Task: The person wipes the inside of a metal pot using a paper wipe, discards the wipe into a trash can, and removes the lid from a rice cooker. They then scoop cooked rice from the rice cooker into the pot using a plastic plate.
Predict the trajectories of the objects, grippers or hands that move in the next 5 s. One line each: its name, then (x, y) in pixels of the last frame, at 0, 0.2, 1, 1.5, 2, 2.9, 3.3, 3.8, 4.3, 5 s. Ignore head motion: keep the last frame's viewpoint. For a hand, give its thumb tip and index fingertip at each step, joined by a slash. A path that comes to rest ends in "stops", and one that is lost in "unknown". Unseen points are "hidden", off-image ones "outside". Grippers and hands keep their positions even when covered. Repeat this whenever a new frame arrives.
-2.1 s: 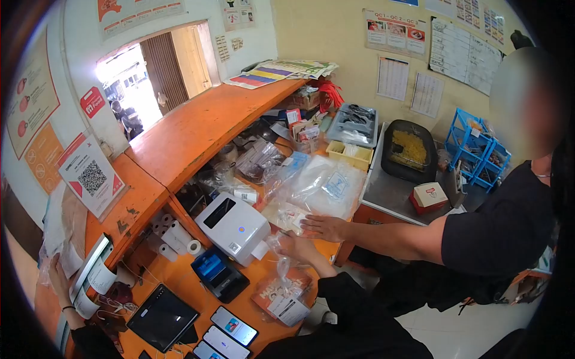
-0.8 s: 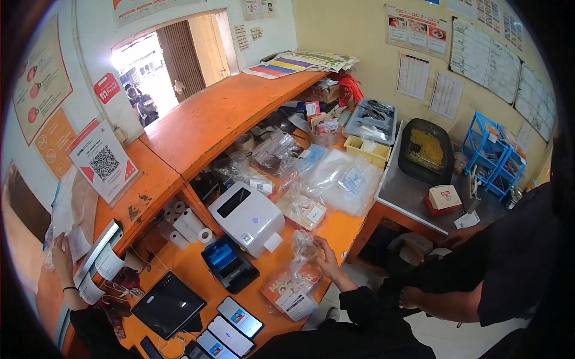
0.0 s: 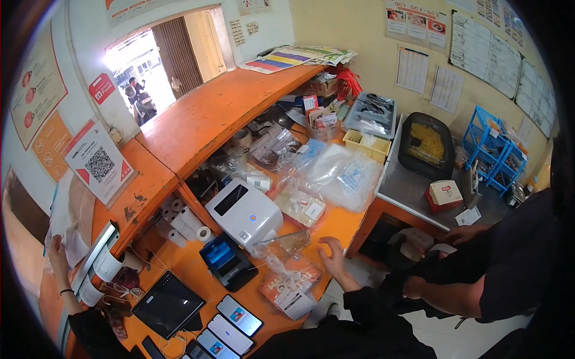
bunch of white paper wipes: hidden hidden (48, 231) (129, 302) (258, 288) (329, 315) (356, 344) outside (510, 325) hidden
left hand: (59, 245)/(58, 236) (62, 246)/(59, 236) (46, 239)/(45, 239) (128, 309)/(131, 315) (252, 293)/(253, 287) (325, 316)/(332, 314) (350, 342)/(355, 335) outside (509, 326)/(509, 324) unknown
right hand: (319, 251)/(321, 242) (277, 248)/(276, 238) (294, 243)/(296, 233) (323, 239)/(325, 233) (277, 297)/(277, 284) (342, 329)/(346, 325) (362, 358)/(363, 348) unknown

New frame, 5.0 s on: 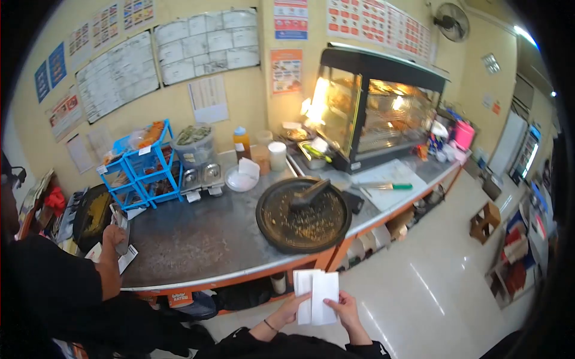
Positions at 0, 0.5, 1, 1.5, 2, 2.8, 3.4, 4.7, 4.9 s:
bunch of white paper wipes: (317, 297) (343, 249) (465, 303) hidden hidden hidden hidden hidden hidden
left hand: (311, 295)/(316, 292) (333, 245)/(339, 246) (465, 300)/(465, 299) unknown
right hand: (326, 301)/(328, 293) (354, 251)/(355, 245) (466, 307)/(464, 307) unknown

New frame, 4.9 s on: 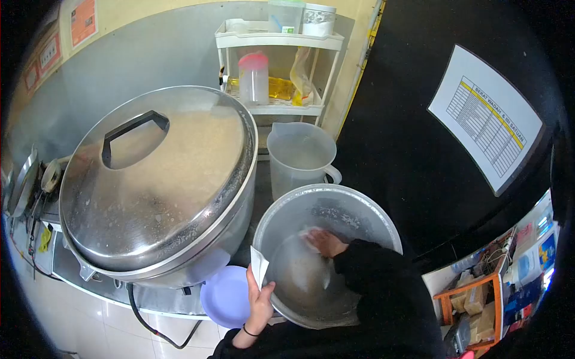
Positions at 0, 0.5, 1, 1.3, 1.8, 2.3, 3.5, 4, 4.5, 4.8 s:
bunch of white paper wipes: (311, 238) (293, 244) (305, 306) (270, 247) (331, 229) (352, 210) (277, 218) (347, 282) (275, 277) (332, 291)
folded white paper wipe: (259, 267) (258, 267) (259, 266) (257, 266) (257, 267) (257, 266) (243, 268) (241, 258) stops
left hand: (272, 286)/(256, 262) (272, 288)/(256, 263) (270, 287)/(254, 261) (271, 288)/(255, 260) (270, 288)/(254, 260) (271, 288)/(257, 261) (242, 277)/(259, 265) (260, 270)/(260, 262) (267, 268)/(257, 256) (265, 269)/(257, 257)
right hand: (315, 245)/(306, 235) (294, 261)/(287, 246) (305, 300)/(302, 299) (268, 255)/(264, 258) (356, 235)/(347, 224) (368, 228)/(363, 213) (261, 245)/(266, 223) (353, 283)/(347, 281) (286, 289)/(274, 281) (330, 281)/(328, 284)

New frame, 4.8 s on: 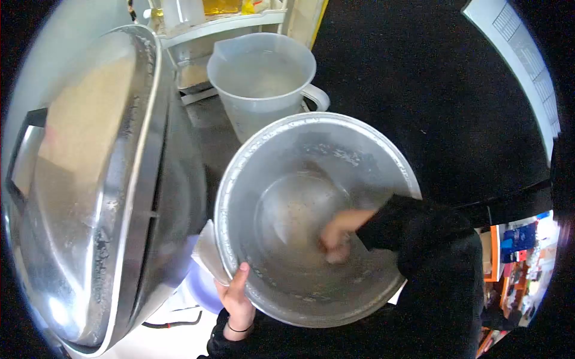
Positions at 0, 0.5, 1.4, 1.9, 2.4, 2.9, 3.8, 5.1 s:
bunch of white paper wipes: (336, 254) (297, 206) (340, 262) (402, 198) (254, 264) (344, 136) outside (309, 195)
folded white paper wipe: (208, 252) (211, 253) (215, 250) (215, 251) (215, 259) (216, 259) outside hidden
empty metal pot: (316, 219) (312, 220) (314, 229) (325, 225) (335, 243) (339, 246) (397, 335) (321, 256)
left hand: (244, 266)/(229, 248) (244, 267)/(226, 251) (244, 272)/(231, 252) (244, 275)/(228, 250) (233, 274)/(226, 250) (244, 276)/(231, 254) outside/(328, 342) (243, 276)/(202, 256)
right hand: (332, 242)/(329, 245) (293, 221)/(293, 212) (340, 267)/(332, 265) (400, 227)/(397, 220) (258, 277)/(251, 270) (334, 139)/(346, 134) outside (301, 195)/(298, 191)

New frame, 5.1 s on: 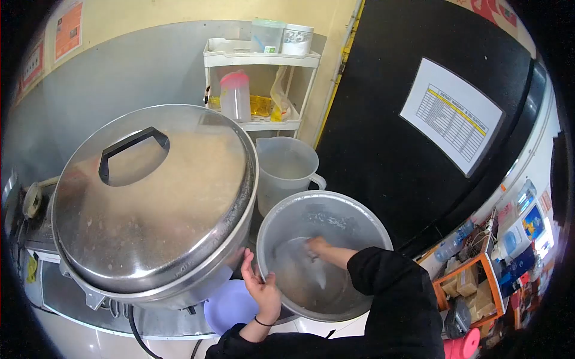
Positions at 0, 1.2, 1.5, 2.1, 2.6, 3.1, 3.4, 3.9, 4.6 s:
bunch of white paper wipes: (311, 250) (324, 251) (332, 286) (311, 300) (292, 275) (313, 296) (320, 251) (429, 309) outside
empty metal pot: (323, 255) (315, 251) (312, 248) (315, 250) (316, 255) (315, 259) (314, 261) (315, 262) (312, 235)
left hand: (273, 275)/(253, 255) (273, 275)/(251, 259) (272, 270)/(248, 259) (272, 272)/(246, 259) (273, 274)/(247, 258) (273, 275)/(245, 259) (269, 277)/(248, 259) (277, 273)/(259, 257) (413, 287)/(410, 276)
right hand: (306, 249)/(303, 247) (326, 251)/(325, 249) (336, 291)/(336, 290) (310, 297)/(308, 295) (295, 276)/(287, 274) (309, 296)/(308, 295) (331, 253)/(327, 253) (435, 307)/(431, 302) outside/(416, 358)

